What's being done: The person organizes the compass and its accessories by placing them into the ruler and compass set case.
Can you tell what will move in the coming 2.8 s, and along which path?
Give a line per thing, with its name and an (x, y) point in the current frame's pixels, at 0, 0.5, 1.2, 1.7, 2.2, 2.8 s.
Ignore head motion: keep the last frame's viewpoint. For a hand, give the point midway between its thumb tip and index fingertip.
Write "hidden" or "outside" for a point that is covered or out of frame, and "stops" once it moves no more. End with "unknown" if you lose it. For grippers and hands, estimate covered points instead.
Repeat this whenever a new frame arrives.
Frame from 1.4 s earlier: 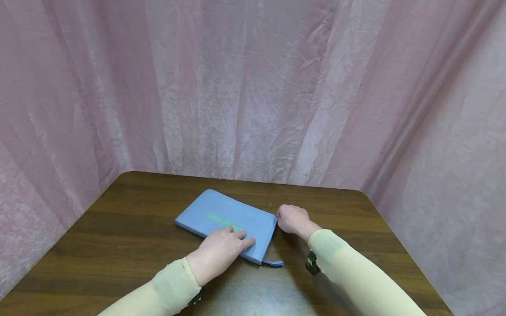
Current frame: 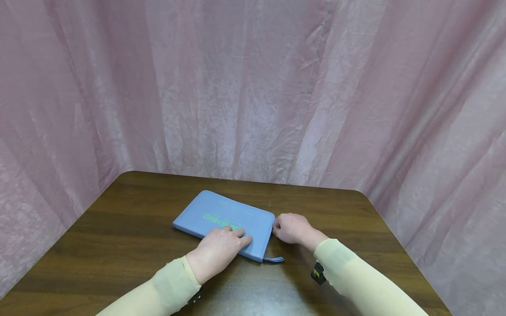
right hand: (276, 231) (274, 242) (271, 255) (271, 257) (269, 261) (262, 263)

